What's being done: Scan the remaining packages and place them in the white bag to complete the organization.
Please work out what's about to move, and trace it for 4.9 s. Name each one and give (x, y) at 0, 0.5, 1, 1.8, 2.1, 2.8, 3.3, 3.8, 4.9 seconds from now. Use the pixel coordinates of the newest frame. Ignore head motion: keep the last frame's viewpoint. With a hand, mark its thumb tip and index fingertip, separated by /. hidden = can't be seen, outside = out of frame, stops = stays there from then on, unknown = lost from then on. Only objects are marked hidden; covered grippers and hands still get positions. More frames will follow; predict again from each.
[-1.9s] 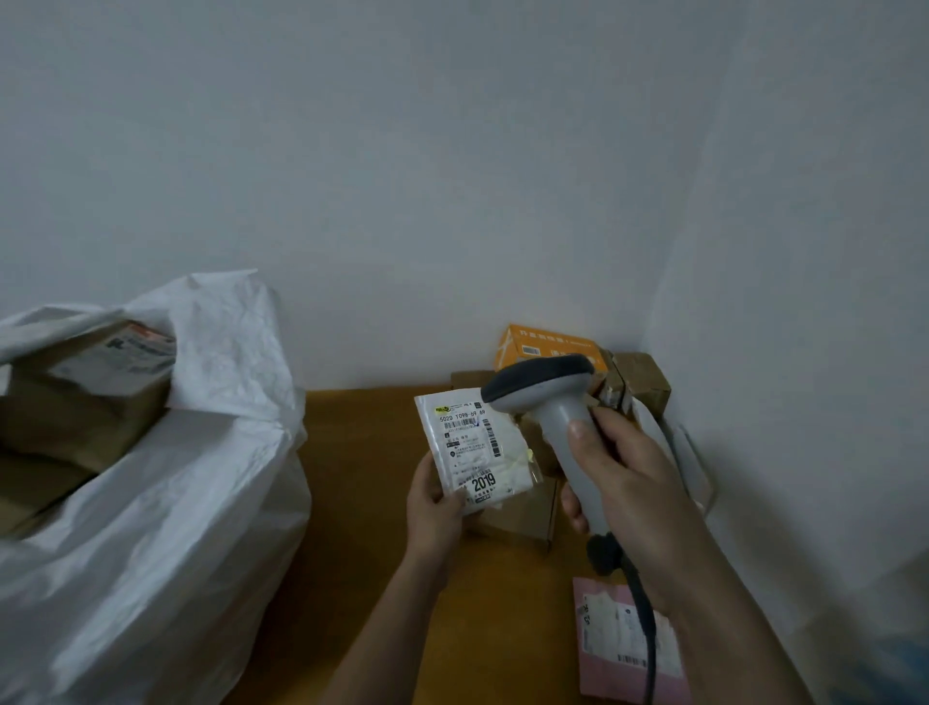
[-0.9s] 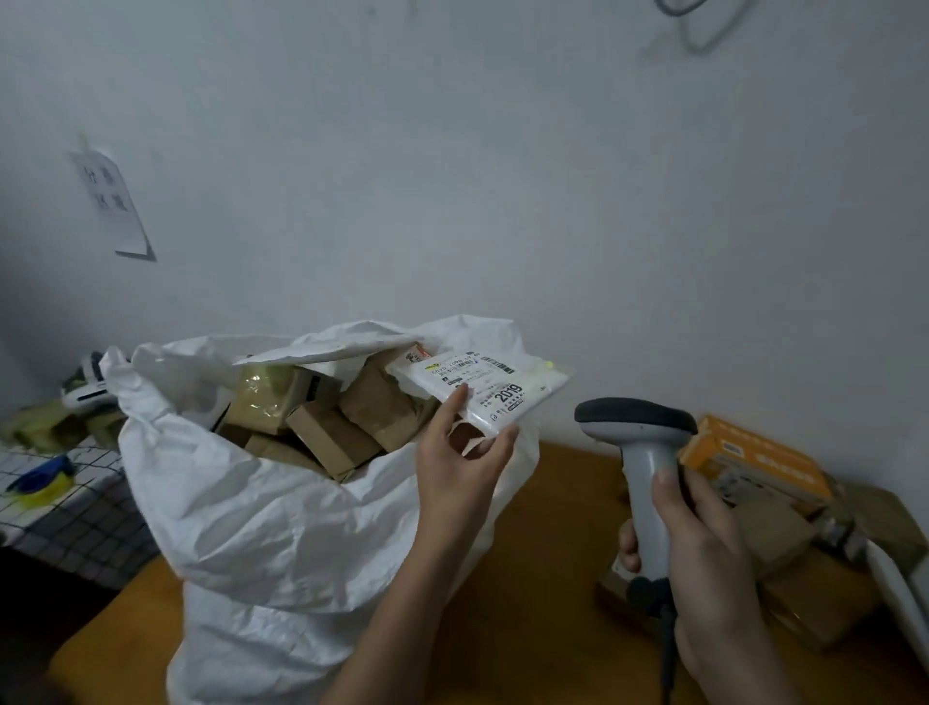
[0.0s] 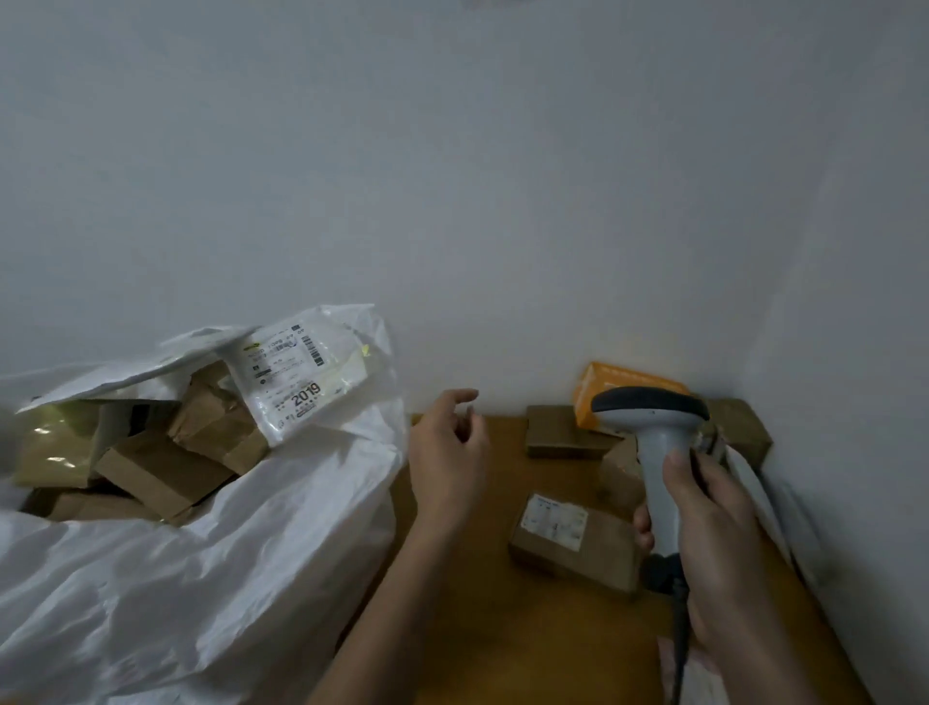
gray barcode scanner: (660, 451) outside (926, 488) (888, 485) (873, 485) (771, 487) (677, 462) (670, 456) (492, 404)
white mailer with blue-marked label: (795, 526) (795, 526) (809, 512) (704, 510) (667, 522) (614, 478) (568, 461) (557, 449) (262, 336)
left hand: (470, 408)/(475, 391) (745, 509)/(749, 488) (824, 567)/(842, 553) (699, 529)/(678, 519) (652, 509)/(653, 503) (596, 509)/(604, 509) (554, 502)/(559, 499) (542, 494)/(547, 490) (250, 355)/(239, 339)
right hand: (663, 443)/(637, 455) outside/(913, 522) outside/(908, 485) (894, 486)/(868, 487) (877, 483)/(853, 489) (776, 481)/(751, 490) (687, 459)/(660, 458) (680, 450)/(653, 462) (500, 402)/(477, 402)

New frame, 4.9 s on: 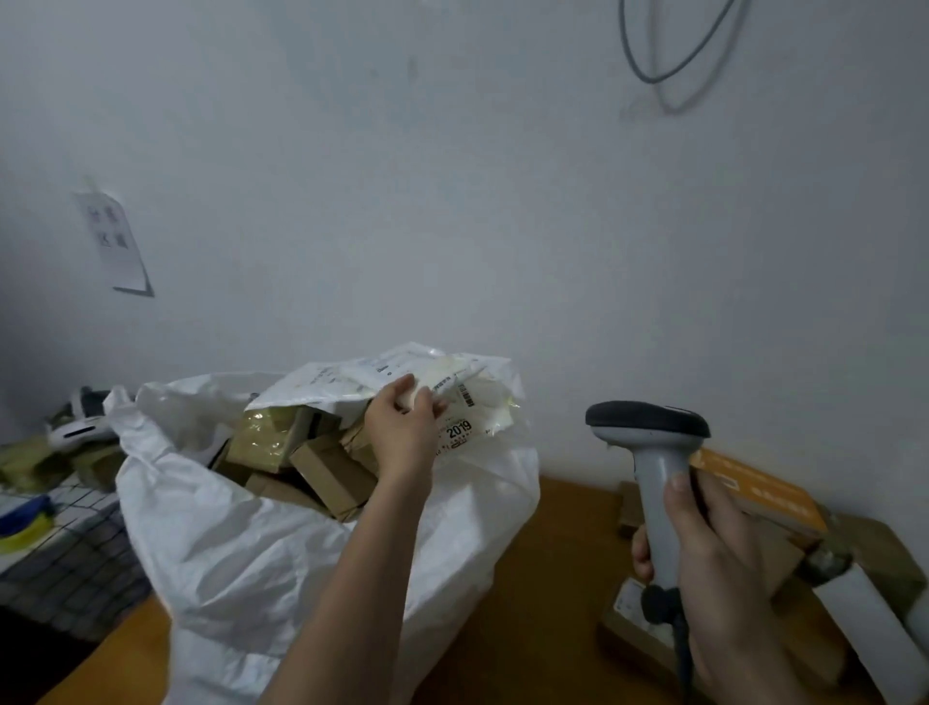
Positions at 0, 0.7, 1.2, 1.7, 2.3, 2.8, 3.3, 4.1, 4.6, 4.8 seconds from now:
gray barcode scanner: (658, 465) (757, 495) outside outside outside outside (852, 630) (849, 609) (789, 574) (787, 586)
white padded mailer: (875, 632) (875, 632) (875, 632) (873, 635) (855, 615) (781, 613) (739, 647) (671, 569) (623, 565) (620, 569)
left hand: (422, 387)/(413, 372) (542, 418)/(515, 382) (835, 600)/(804, 568) (863, 618)/(836, 602) (830, 588)/(814, 584) (747, 615)/(746, 594) (707, 577)/(754, 593) (664, 606)/(656, 588) (615, 595)/(605, 579) (609, 601)/(599, 586)
right hand: (669, 465)/(639, 461) (768, 491)/(736, 498) outside outside outside outside (790, 654)/(848, 620) (831, 594)/(824, 603) (802, 570)/(765, 566) (799, 579)/(762, 578)

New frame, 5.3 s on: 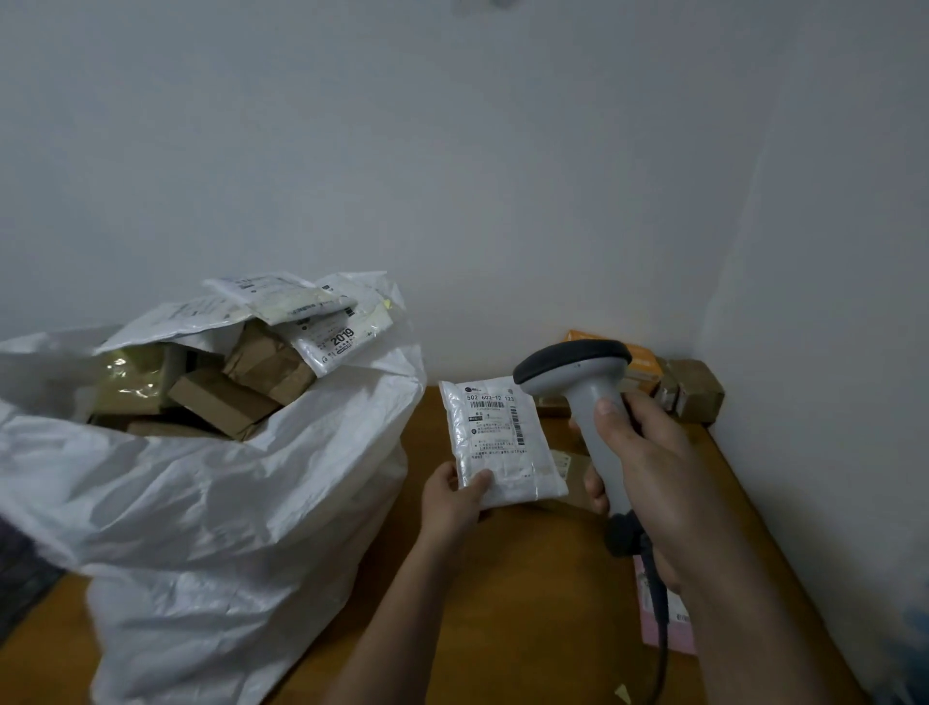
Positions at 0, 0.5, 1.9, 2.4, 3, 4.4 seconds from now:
gray barcode scanner: (589, 404) (534, 430) (401, 253) (402, 242) (359, 227) (318, 169)
white mailer marked 2019: (343, 330) (343, 330) (343, 330) (343, 330) (314, 313) (350, 309)
white mailer with blue-marked label: (282, 297) (282, 297) (282, 297) (240, 286) (233, 309) (184, 309)
white padded mailer: (501, 440) (280, 408) (259, 382) (242, 401) stops
large white woven bag: (232, 494) (232, 494) (189, 415) (189, 416) (160, 428) (124, 392)
left hand: (486, 470)/(476, 460) (244, 472)/(216, 448) (319, 355)/(313, 316) (223, 319)/(198, 236) (220, 309)/(240, 289) outside/(4, 266)
right hand: (596, 394)/(572, 411) (482, 459)/(488, 460) (360, 285)/(399, 252) (358, 273)/(394, 237) (312, 261)/(359, 224) (288, 209)/(326, 179)

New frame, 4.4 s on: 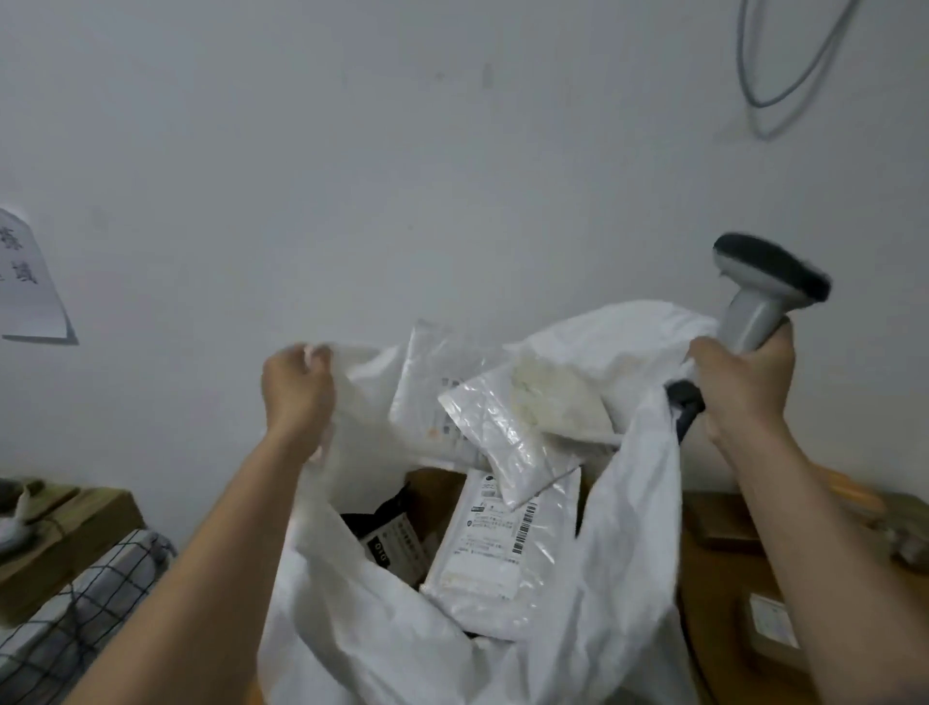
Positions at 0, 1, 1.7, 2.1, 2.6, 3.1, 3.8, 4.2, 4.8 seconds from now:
gray barcode scanner: (756, 305) (780, 326) outside outside outside outside outside outside outside
large white woven bag: (479, 552) (524, 556) (349, 560) stops
pink padded mailer: outside outside outside outside outside outside outside (820, 650) (743, 595)
left hand: (316, 352)/(323, 378) (373, 368)/(329, 340) (721, 481)/(700, 424) outside outside outside outside outside (902, 636)/(875, 616)
right hand: (701, 344)/(740, 313) (735, 361)/(760, 335) outside outside outside outside outside outside outside

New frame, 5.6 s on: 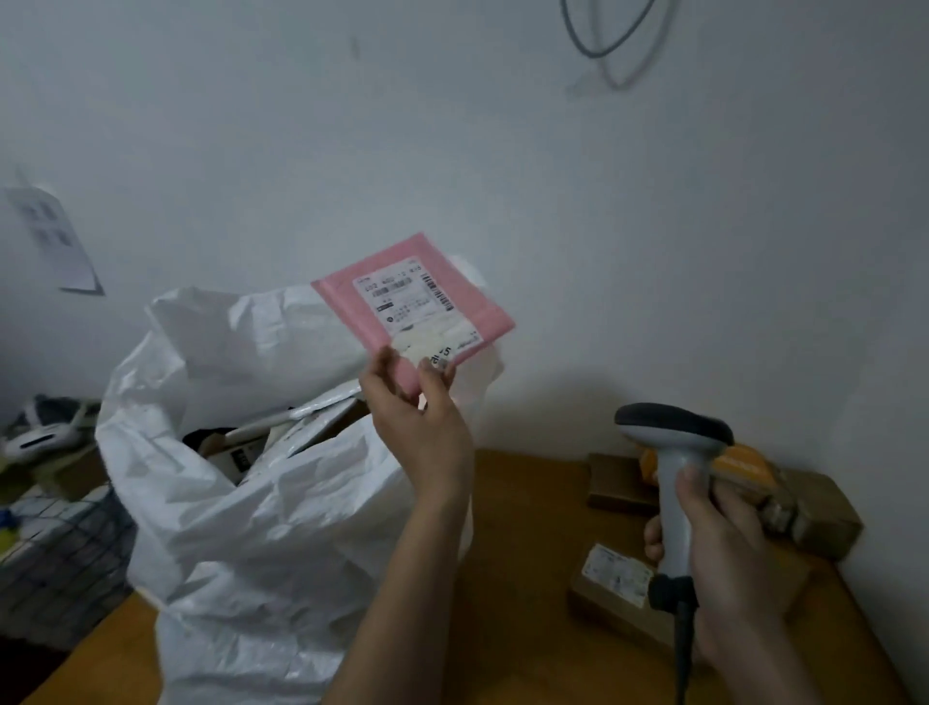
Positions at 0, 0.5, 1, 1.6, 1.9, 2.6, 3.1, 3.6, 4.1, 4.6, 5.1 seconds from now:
gray barcode scanner: (678, 465) (672, 480) (789, 546) (791, 536) (815, 543) (774, 565) (803, 556) (788, 536) (788, 531) (830, 507) (805, 453)
pink padded mailer: (412, 308) (254, 418) stops
flat cardboard box with white label: (624, 596) (624, 596) (642, 600) (618, 623) (615, 639) (627, 553) (652, 555) (655, 589) (619, 560) (615, 556) (559, 387)
left hand: (424, 359)/(393, 343) (502, 402)/(493, 374) (625, 572)/(607, 544) (632, 602)/(656, 550) (637, 648)/(646, 567) (636, 507)/(662, 521) (643, 586)/(570, 497) (646, 604)/(635, 564) (642, 595)/(630, 587) (636, 593)/(625, 584) (592, 447)/(532, 405)
right hand: (682, 456)/(652, 469) (673, 475)/(644, 496) (789, 534)/(765, 548) (792, 528)/(773, 541) (815, 534)/(796, 545) (733, 571)/(748, 578) (734, 594)/(795, 555) (752, 563)/(764, 547) (803, 526)/(766, 551) (848, 508)/(810, 531) (821, 450)/(772, 466)

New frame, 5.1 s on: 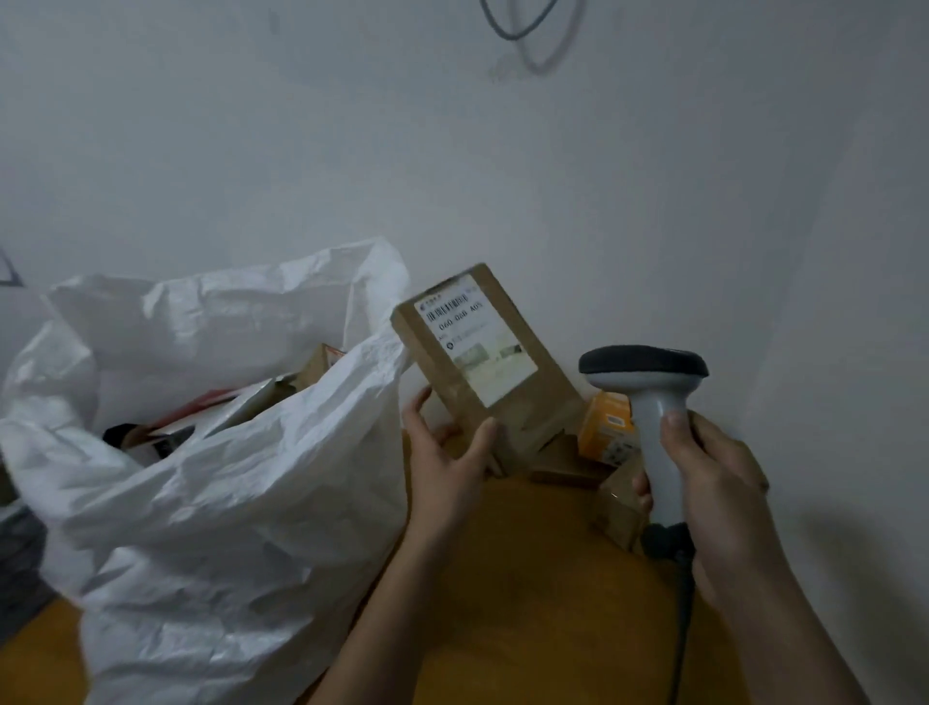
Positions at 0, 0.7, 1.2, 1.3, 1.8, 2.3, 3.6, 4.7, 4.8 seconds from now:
gray barcode scanner: (653, 411) (592, 418) (722, 447) (736, 448) (750, 465) (720, 440) (690, 506) (670, 433) (673, 428)
flat cardboard box with white label: (486, 366) (260, 384) stops
small taped cardboard box with blue-marked label: (624, 501) (624, 501) (624, 501) (624, 501) (631, 486) (615, 478) (591, 476) (521, 467) (527, 457)
left hand: (487, 418)/(434, 380) (365, 356)/(353, 351) (588, 467)/(574, 451) (613, 486)/(591, 462) (643, 510)/(598, 469) (605, 484)/(598, 497) (598, 550)/(558, 516) (530, 519)/(476, 494) (533, 512)/(478, 478)
right hand: (665, 408)/(628, 425) (600, 409)/(574, 429) (728, 441)/(704, 453) (741, 444)/(719, 458) (754, 462)/(739, 466) (721, 436)/(705, 448) (639, 494)/(648, 522) (680, 426)/(645, 444) (679, 418)/(647, 436)

